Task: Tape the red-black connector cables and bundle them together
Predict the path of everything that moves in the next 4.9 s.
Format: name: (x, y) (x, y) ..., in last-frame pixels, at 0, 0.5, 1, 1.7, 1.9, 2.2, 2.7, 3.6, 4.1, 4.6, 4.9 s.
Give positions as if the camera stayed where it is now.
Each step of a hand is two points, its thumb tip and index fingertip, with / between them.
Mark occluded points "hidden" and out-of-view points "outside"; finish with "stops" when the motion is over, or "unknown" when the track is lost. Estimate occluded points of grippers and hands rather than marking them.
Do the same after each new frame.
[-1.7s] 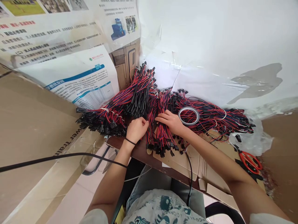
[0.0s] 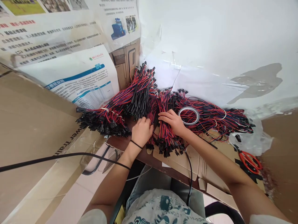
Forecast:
red-black connector cable bundle: (166, 124) (168, 124) (173, 121) (176, 118) (181, 117) (186, 120) (190, 119) (242, 102) (265, 129) (216, 120) (212, 119)
small bunch of red-black cables: (152, 123) (151, 124) (150, 121) (150, 121) (150, 121) (150, 121) (157, 118) (153, 121) (154, 118) stops
left hand: (151, 125)/(150, 125) (154, 122)/(154, 127) (157, 104)/(163, 112) (183, 110)/(181, 111) (190, 111)/(190, 109) (192, 127)/(187, 125) (163, 122)/(162, 123) (149, 119)/(150, 121) (208, 114)/(208, 127) (223, 141)/(214, 138) (217, 133)/(206, 136)
right hand: (163, 120)/(157, 119) (164, 120)/(157, 117) (168, 113)/(162, 111) (192, 103)/(179, 114) (188, 101)/(173, 109) (181, 106)/(182, 107) (187, 105)/(187, 104) (246, 82)/(255, 81) (267, 95)/(268, 101) (213, 100)/(219, 101) (212, 100)/(211, 104)

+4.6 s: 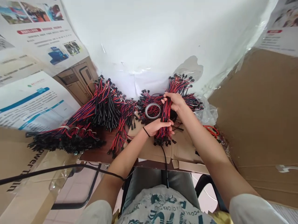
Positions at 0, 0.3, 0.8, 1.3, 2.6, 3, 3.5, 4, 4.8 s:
white rubber band: hidden hidden hidden hidden hidden hidden (214, 114) (187, 130) (180, 136)
translucent white plastic bag: (207, 114) (207, 114) (204, 112) (202, 111) (207, 114) (209, 114) (205, 118) (211, 119) (211, 119)
left hand: (174, 124)/(172, 124) (171, 119)/(165, 124) (166, 117)/(165, 121) (170, 119)/(167, 123) (170, 119)/(169, 122) (170, 119)/(169, 122) (167, 118)/(168, 121) (164, 114)/(163, 115) (164, 113)/(164, 114)
right hand: (164, 94)/(167, 94) (164, 94)/(163, 98) (209, 109)/(204, 111) (209, 117)/(208, 114) (208, 119)/(206, 120) (209, 119)/(208, 118) (215, 111)/(217, 115) (176, 138)/(183, 112) (172, 143)/(172, 122)

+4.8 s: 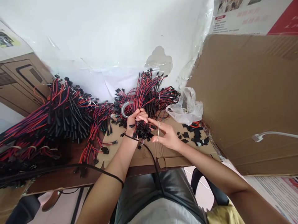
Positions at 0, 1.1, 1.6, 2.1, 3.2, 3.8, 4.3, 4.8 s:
red-black connector cable bundle: (143, 103) (143, 101) (143, 102) (145, 100) (146, 101) (149, 97) stops
white rubber band: (158, 131) (147, 123) (142, 130) (154, 118) (133, 113) (152, 127) (164, 116) (163, 111)
right hand: (150, 140)/(147, 118) (140, 142)/(135, 117) (138, 142)/(131, 141) (141, 128)/(139, 119) (143, 127)/(139, 124) (158, 105)/(159, 101) (162, 107)/(160, 101) (168, 115)/(169, 115)

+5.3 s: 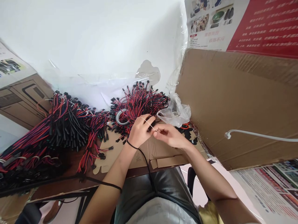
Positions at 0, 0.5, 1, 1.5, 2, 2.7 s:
red-black connector cable bundle: (139, 108) (134, 110) (133, 112) (135, 115) (134, 119) (136, 118)
white rubber band: (151, 126) (138, 128) (127, 130) (130, 134) (132, 137) (136, 129)
left hand: (152, 125)/(156, 118) (130, 121)/(120, 118) (125, 134)/(116, 128) (139, 133)/(137, 133) (136, 148)/(138, 140) (137, 138)/(142, 133)
right hand: (152, 134)/(154, 137) (148, 127)/(146, 127) (140, 123)/(135, 130) (125, 124)/(125, 128) (139, 94)/(134, 100) (143, 92)/(128, 106)

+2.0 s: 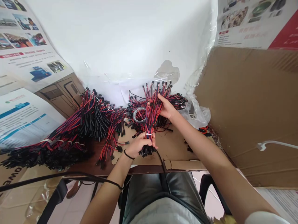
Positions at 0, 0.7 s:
white rubber band: (149, 134) (154, 127)
left hand: (153, 145)/(155, 138) (157, 135)/(161, 132)
right hand: (157, 93)/(152, 98) (162, 91)/(147, 104)

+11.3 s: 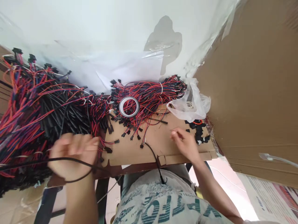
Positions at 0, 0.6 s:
left hand: (62, 140)/(74, 150) (136, 143)/(139, 140)
right hand: (171, 132)/(170, 137) (177, 130)/(175, 130)

